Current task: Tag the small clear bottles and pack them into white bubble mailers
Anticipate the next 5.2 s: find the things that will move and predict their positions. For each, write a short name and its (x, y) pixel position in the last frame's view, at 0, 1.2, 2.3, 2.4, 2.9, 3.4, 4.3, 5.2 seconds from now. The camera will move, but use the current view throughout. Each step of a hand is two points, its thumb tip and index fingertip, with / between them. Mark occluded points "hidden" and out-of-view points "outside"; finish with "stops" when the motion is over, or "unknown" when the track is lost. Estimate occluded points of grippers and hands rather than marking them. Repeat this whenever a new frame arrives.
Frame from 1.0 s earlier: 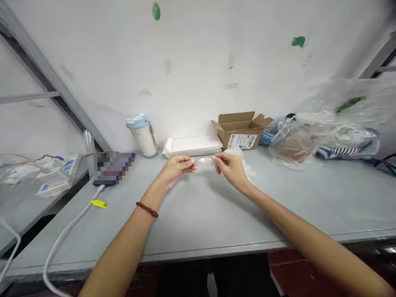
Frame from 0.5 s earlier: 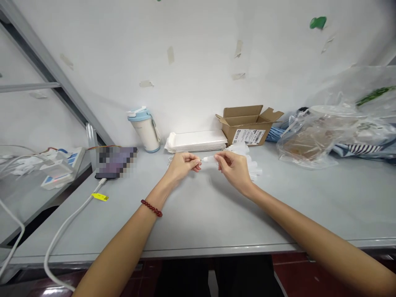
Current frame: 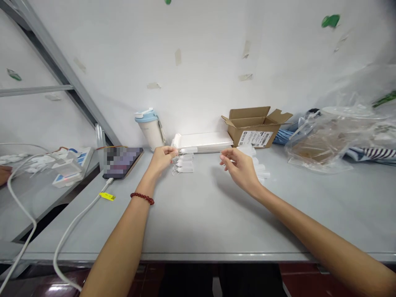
small clear bottle with white cap: (189, 150) (191, 170) hidden hidden hidden hidden hidden hidden
small clear bottle with white cap: hidden hidden hidden hidden (244, 150) (225, 147) (217, 154) (215, 162)
left hand: (181, 152)/(179, 153) (184, 171)/(184, 175) (196, 176)/(193, 175) (195, 176)/(191, 175) (200, 178)/(198, 177) (204, 156)/(204, 155) (209, 158)/(207, 162) (206, 165)/(208, 169)
right hand: (222, 156)/(221, 156) (199, 170)/(195, 168) (209, 165)/(205, 161) (227, 153)/(221, 154) (245, 152)/(239, 147) (231, 147)/(229, 145) (222, 151)/(221, 153) (220, 158)/(218, 161)

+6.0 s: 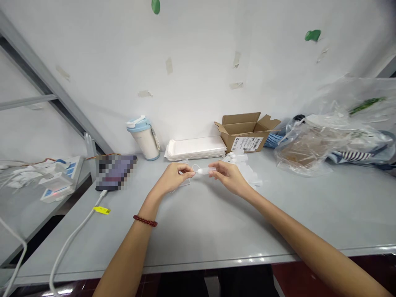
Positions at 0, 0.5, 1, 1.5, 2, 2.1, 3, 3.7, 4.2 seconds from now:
small clear bottle with white cap: (205, 171) (181, 170) (184, 170) hidden hidden hidden hidden hidden hidden
left hand: (195, 172)/(194, 176) (174, 171)/(172, 173) (180, 166)/(173, 164) (186, 188)/(180, 181) (187, 185)/(180, 181) (188, 184)/(181, 182) (197, 169)/(197, 165) (202, 171)/(199, 169) (200, 171)/(197, 169)
right hand: (210, 170)/(209, 168) (241, 153)/(235, 151) (230, 158)/(224, 157) (223, 166)/(218, 164) (225, 163)/(220, 160) (225, 163)/(219, 160) (212, 168)/(206, 166) stops

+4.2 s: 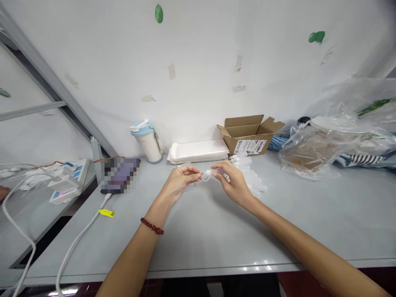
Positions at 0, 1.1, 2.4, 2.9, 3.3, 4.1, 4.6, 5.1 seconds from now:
small clear bottle with white cap: (211, 172) (208, 175) (199, 162) (185, 173) (191, 179) (191, 179) (191, 179) hidden
small clear bottle with white cap: hidden hidden hidden hidden hidden (217, 168) (212, 171) (209, 172)
left hand: (203, 176)/(199, 173) (205, 178)/(199, 176) (189, 167)/(188, 171) (176, 167)/(176, 171) (177, 176)/(185, 169) (180, 169)/(184, 161) (184, 171)/(189, 167) (199, 169)/(200, 176)
right hand: (216, 172)/(211, 170) (215, 175)/(210, 173) (219, 169)/(217, 153) (230, 169)/(224, 170) (230, 173)/(223, 172) (227, 171)/(214, 165) (218, 172)/(210, 170) (216, 174)/(208, 171)

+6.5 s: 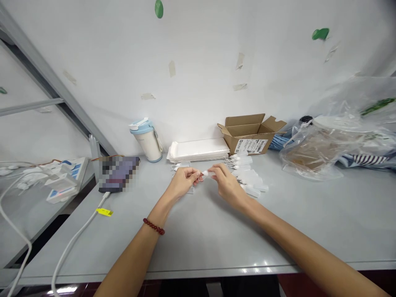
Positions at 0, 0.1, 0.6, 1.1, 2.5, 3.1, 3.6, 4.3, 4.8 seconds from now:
small clear bottle with white cap: (209, 173) (209, 172) (208, 175) (208, 177) (198, 169) hidden hidden hidden hidden
left hand: (204, 172)/(203, 179) (203, 171)/(202, 178) (202, 173)/(200, 178) (202, 173)/(201, 178) (193, 188)/(180, 154) (188, 174)/(179, 160) (190, 169)/(189, 163) (190, 169)/(190, 164) (192, 171)/(194, 166)
right hand: (218, 177)/(205, 172) (217, 176)/(204, 171) (215, 178)/(205, 174) (213, 179)/(205, 176) (204, 172)/(203, 169) (204, 163)/(199, 162) (248, 157)/(243, 155) (251, 164)/(244, 159) (244, 164)/(242, 161)

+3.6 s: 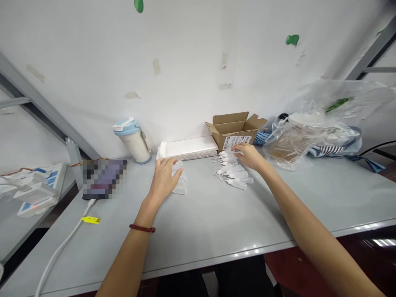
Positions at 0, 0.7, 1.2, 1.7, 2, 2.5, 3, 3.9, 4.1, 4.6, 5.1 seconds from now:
small clear bottle with white cap: hidden (230, 156) (230, 156) (228, 154) (207, 166) (203, 170) stops
left hand: (180, 168)/(179, 162) (180, 168)/(180, 163) (183, 170)/(184, 165) (186, 170)/(187, 165) (192, 166)/(194, 163) (191, 166)/(191, 165) (192, 167)/(192, 165) (196, 169)/(193, 164) (196, 169)/(194, 166) (198, 171)/(195, 177) (195, 170)/(192, 175)
right hand: (235, 153)/(231, 151) (238, 159)/(232, 155) (232, 160)/(230, 156) (228, 156)/(227, 155) (209, 169)/(210, 170) (206, 171)/(204, 175) (205, 172)/(205, 176) (206, 172)/(203, 176) (205, 172)/(203, 174) stops

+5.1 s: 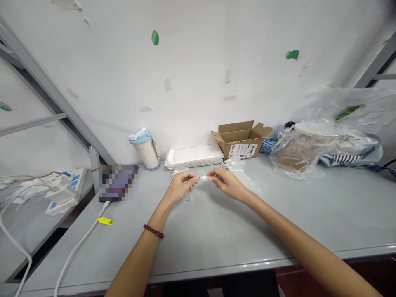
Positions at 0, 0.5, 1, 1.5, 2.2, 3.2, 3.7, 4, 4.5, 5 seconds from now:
small clear bottle with white cap: (207, 178) (197, 170) (183, 177) (182, 172) hidden hidden hidden hidden hidden hidden
small clear bottle with white cap: hidden hidden (238, 164) (236, 161) (206, 172) (208, 172) (208, 173) (207, 174) (207, 178) (204, 176)
left hand: (201, 177)/(198, 182) (186, 171)/(185, 175) (174, 177)/(174, 178) (168, 171)/(168, 175) (197, 175)/(197, 179) (199, 176)/(199, 181) (199, 176)/(200, 180) (199, 177)/(200, 180) (200, 182)/(201, 186) (195, 179)/(195, 183)
right hand: (209, 177)/(207, 180) (220, 167)/(218, 168) (240, 163)/(239, 160) (241, 163)/(238, 160) (213, 172)/(209, 170) stops

